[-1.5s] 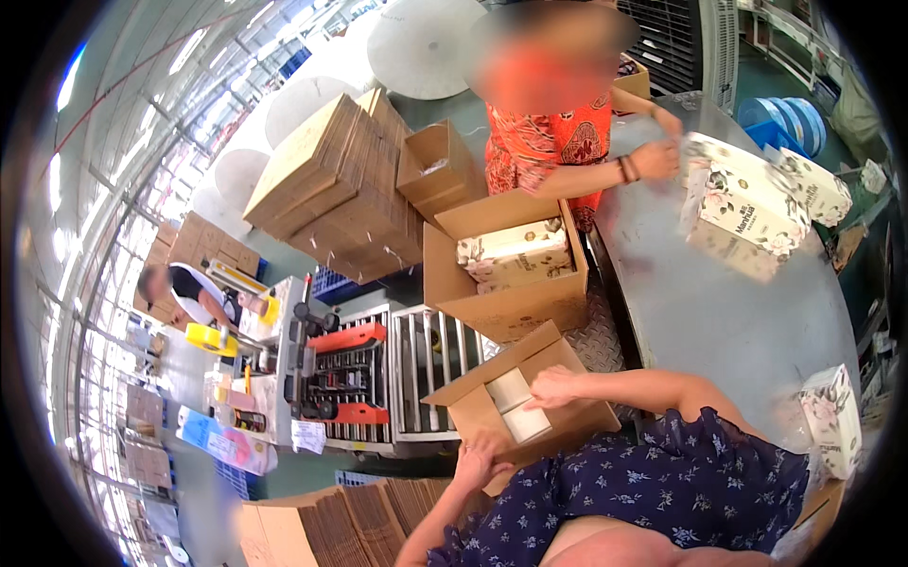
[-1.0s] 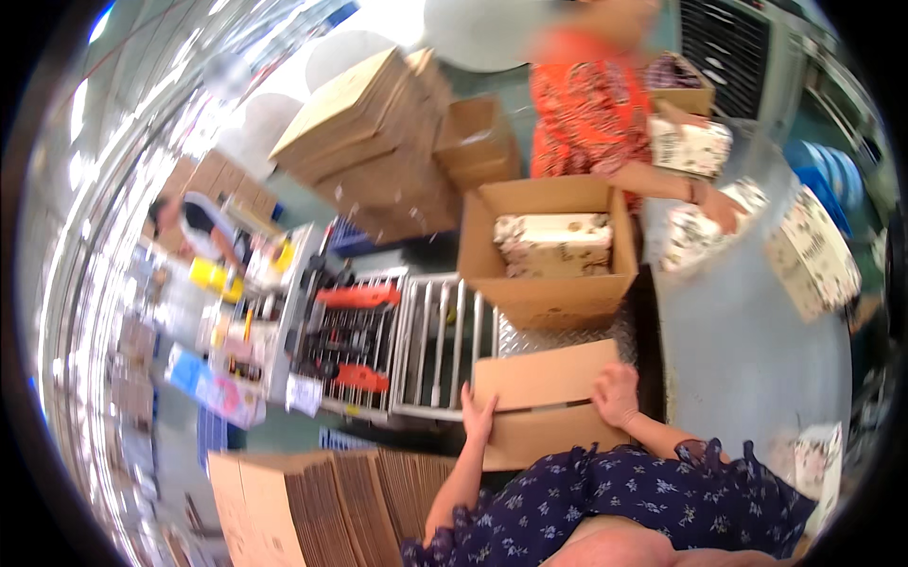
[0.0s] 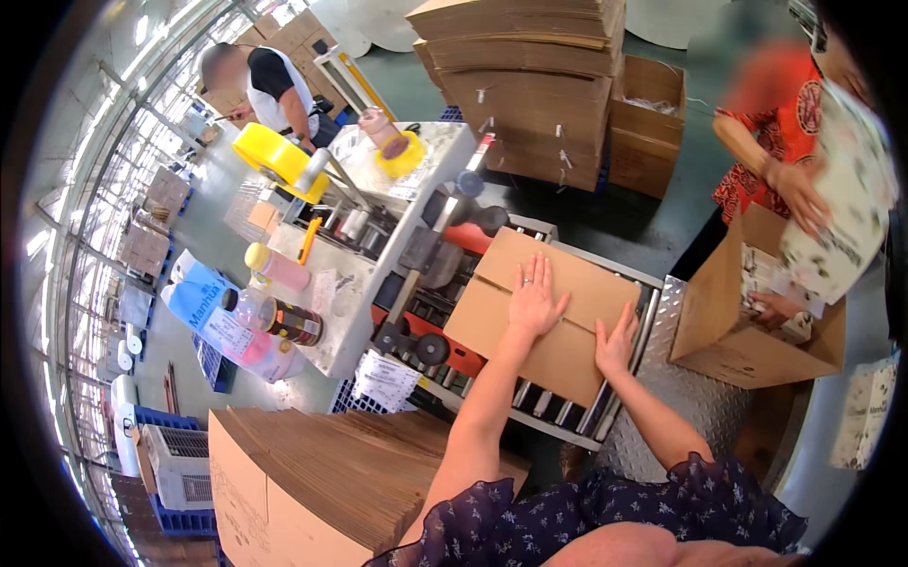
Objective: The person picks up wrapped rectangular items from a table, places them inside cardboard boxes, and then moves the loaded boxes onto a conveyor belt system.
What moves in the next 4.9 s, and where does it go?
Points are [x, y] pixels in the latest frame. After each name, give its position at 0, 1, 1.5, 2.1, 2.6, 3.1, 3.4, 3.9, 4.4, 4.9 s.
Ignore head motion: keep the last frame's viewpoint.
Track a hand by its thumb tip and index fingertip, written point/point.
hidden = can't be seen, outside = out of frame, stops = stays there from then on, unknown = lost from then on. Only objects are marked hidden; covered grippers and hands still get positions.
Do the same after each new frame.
brown cardboard box: [543, 315] [466, 345] [466, 345] hidden hidden hidden hidden hidden hidden hidden
brown printed cardboard box: [277, 503] [277, 503] [314, 557] hidden [764, 544] [723, 520] [712, 488] [661, 469] [648, 435] [699, 454]
left hand: [566, 293]/[546, 258] [574, 395]/[564, 364] [605, 430]/[600, 406] unknown
right hand: [602, 321]/[636, 300] [364, 471]/[349, 459] outside [813, 485]/[820, 465] unknown

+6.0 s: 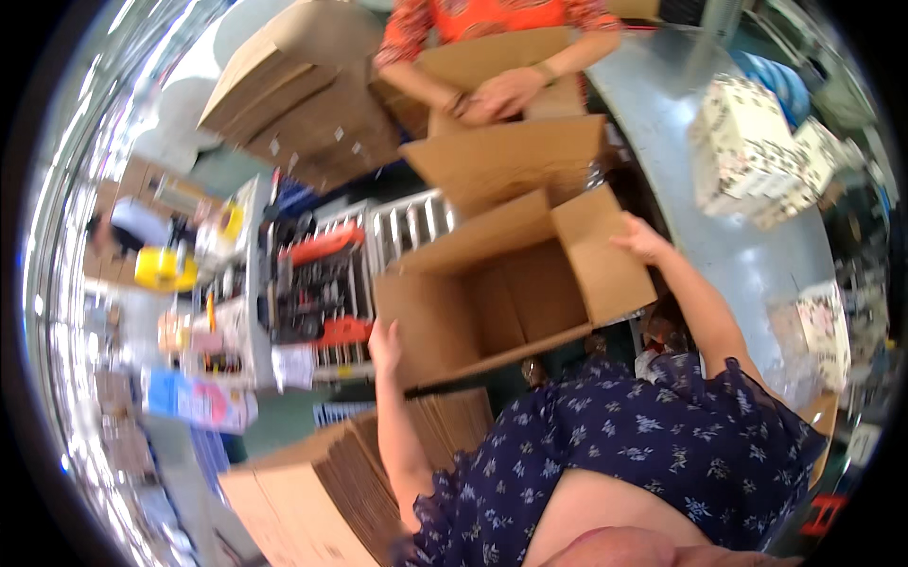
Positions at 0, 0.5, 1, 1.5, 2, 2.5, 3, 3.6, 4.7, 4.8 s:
brown printed cardboard box: [514, 291] [576, 307] stops
floral wrapped tissue pack: hidden [730, 128] [716, 136] [736, 173] [653, 241] [561, 326] [563, 292] stops
floral wrapped tissue pack: hidden [755, 128] [755, 128] [755, 128] [730, 189] [620, 170] [606, 316] [656, 284] hidden hidden
floral wrapped tissue pack: hidden hidden hidden hidden hidden hidden [811, 222] [775, 208] [594, 321] [591, 329]
floral wrapped tissue pack: hidden hidden hidden hidden hidden hidden hidden [786, 139] [730, 214] [724, 204]
left hand: [394, 321]/[390, 313] [462, 316]/[446, 317] [653, 217]/[669, 190] [719, 182]/[731, 171] [603, 293]/[598, 251] [567, 345]/[565, 311] [574, 346]/[574, 324] [712, 243]/[721, 204] [566, 358]/[566, 321] [579, 353]/[578, 325]
right hand: [609, 243]/[602, 220] [698, 172]/[705, 175] [729, 194]/[730, 154] [735, 146]/[753, 124] [751, 228]/[751, 174] [663, 247]/[657, 171] [575, 309]/[561, 291] [770, 239]/[784, 219] [754, 243]/[757, 196] [751, 240]/[753, 190]

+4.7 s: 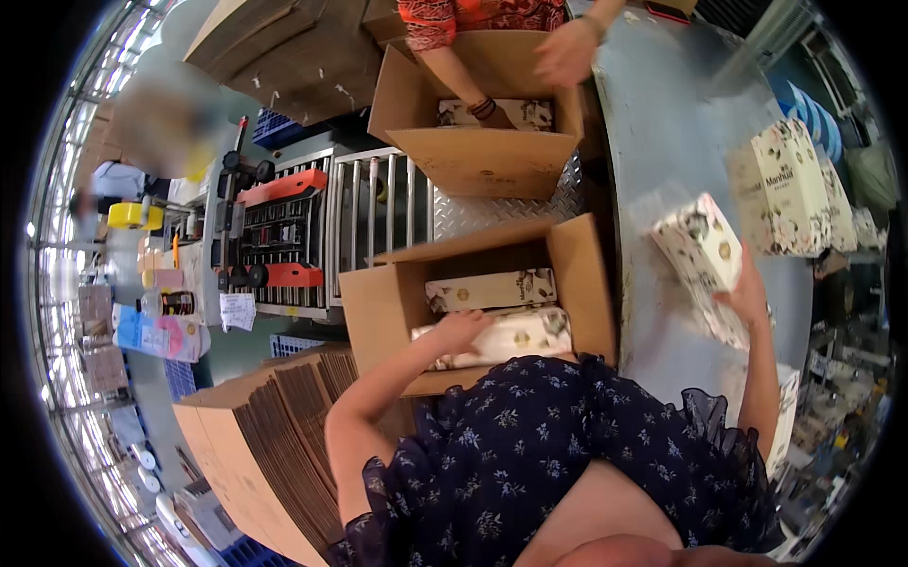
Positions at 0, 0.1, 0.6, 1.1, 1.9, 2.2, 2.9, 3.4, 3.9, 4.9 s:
floral wrapped tissue pack: [702, 252] [696, 241] [478, 301] [478, 285] [474, 271] [484, 277] [531, 285] hidden hidden hidden
floral wrapped tissue pack: hidden hidden hidden hidden hidden hidden [768, 161] [728, 260] [721, 247] [495, 354]
floral wrapped tissue pack: hidden hidden hidden hidden hidden hidden [824, 229] [824, 229] [793, 210] [398, 339]
left hand: [478, 355]/[488, 317] [495, 352]/[504, 321] [508, 314]/[502, 284] [474, 294]/[478, 262] [449, 293]/[465, 258] [463, 304]/[467, 279] [535, 253]/[539, 244] [711, 276]/[755, 248] [658, 259]/[680, 172] [447, 328]/[438, 309]
right hand: [722, 292]/[743, 242] [717, 290]/[738, 236] [516, 310]/[463, 292] [609, 297]/[608, 282] [727, 401]/[728, 397] [704, 325]/[703, 314] [754, 173]/[797, 182] [755, 306]/[766, 257] [794, 235]/[814, 215] [495, 318]/[429, 310]

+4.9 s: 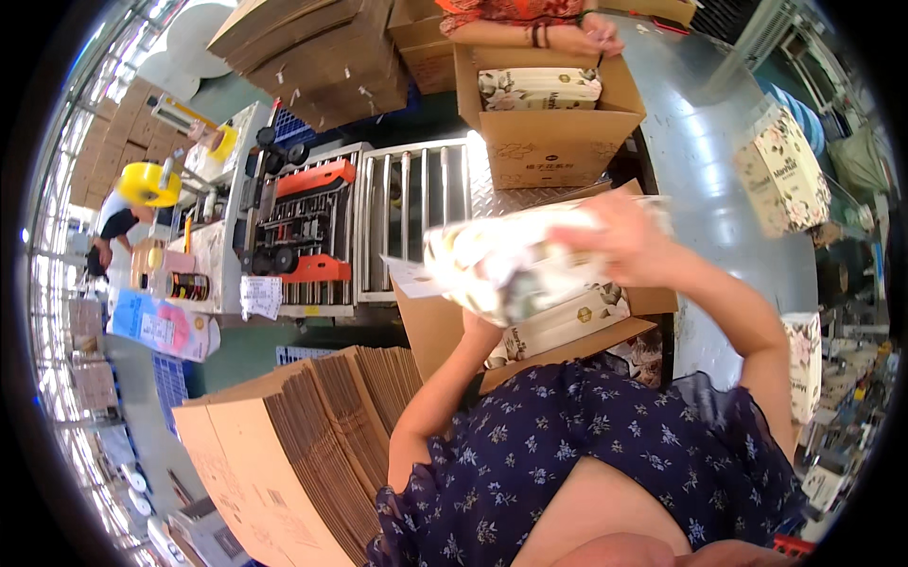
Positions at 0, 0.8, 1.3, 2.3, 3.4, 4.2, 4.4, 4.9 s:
brown printed cardboard box: [532, 312] [541, 281] [544, 265] [398, 181] [258, 208] [258, 208] [258, 208] hidden
flat printed cardboard carton: [248, 482] [248, 482] [248, 482] [248, 482] [248, 482] [248, 482] [248, 482] [249, 453]
floral wrapped tissue pack: [560, 323] [563, 304] [563, 304] hidden hidden hidden hidden hidden
floral wrapped tissue pack: [532, 258] [542, 238] [542, 238] hidden hidden hidden hidden hidden
left hand: [509, 302]/[501, 281] [534, 316]/[505, 276] [514, 306]/[474, 265] [361, 166]/[352, 151] [370, 264]/[345, 250] [407, 270]/[386, 254] [394, 277]/[372, 266] [384, 282]/[362, 274]
right hand: [600, 253]/[552, 235] [576, 273]/[585, 233] [553, 196]/[556, 182] [446, 180]/[468, 152] [326, 470]/[287, 464] [293, 451]/[286, 448] [301, 456]/[295, 452] [299, 456]/[297, 453]

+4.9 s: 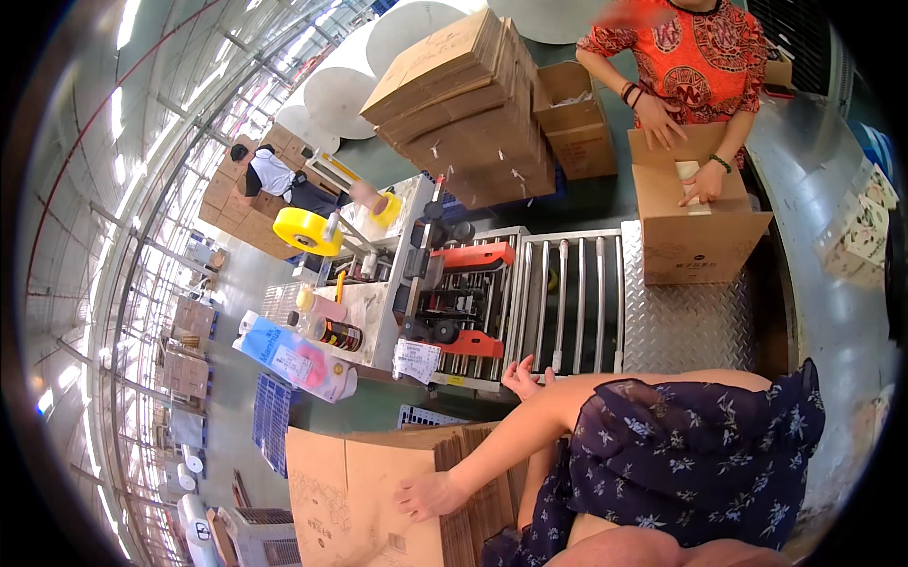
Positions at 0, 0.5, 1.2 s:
flat printed cardboard carton: [363, 499] [341, 459] [726, 318]
left hand: [544, 367]/[524, 357] [321, 558]/outside [643, 308]/[610, 308]
right hand: [426, 514]/[425, 511] [562, 367]/[550, 356] [831, 250]/[826, 240]

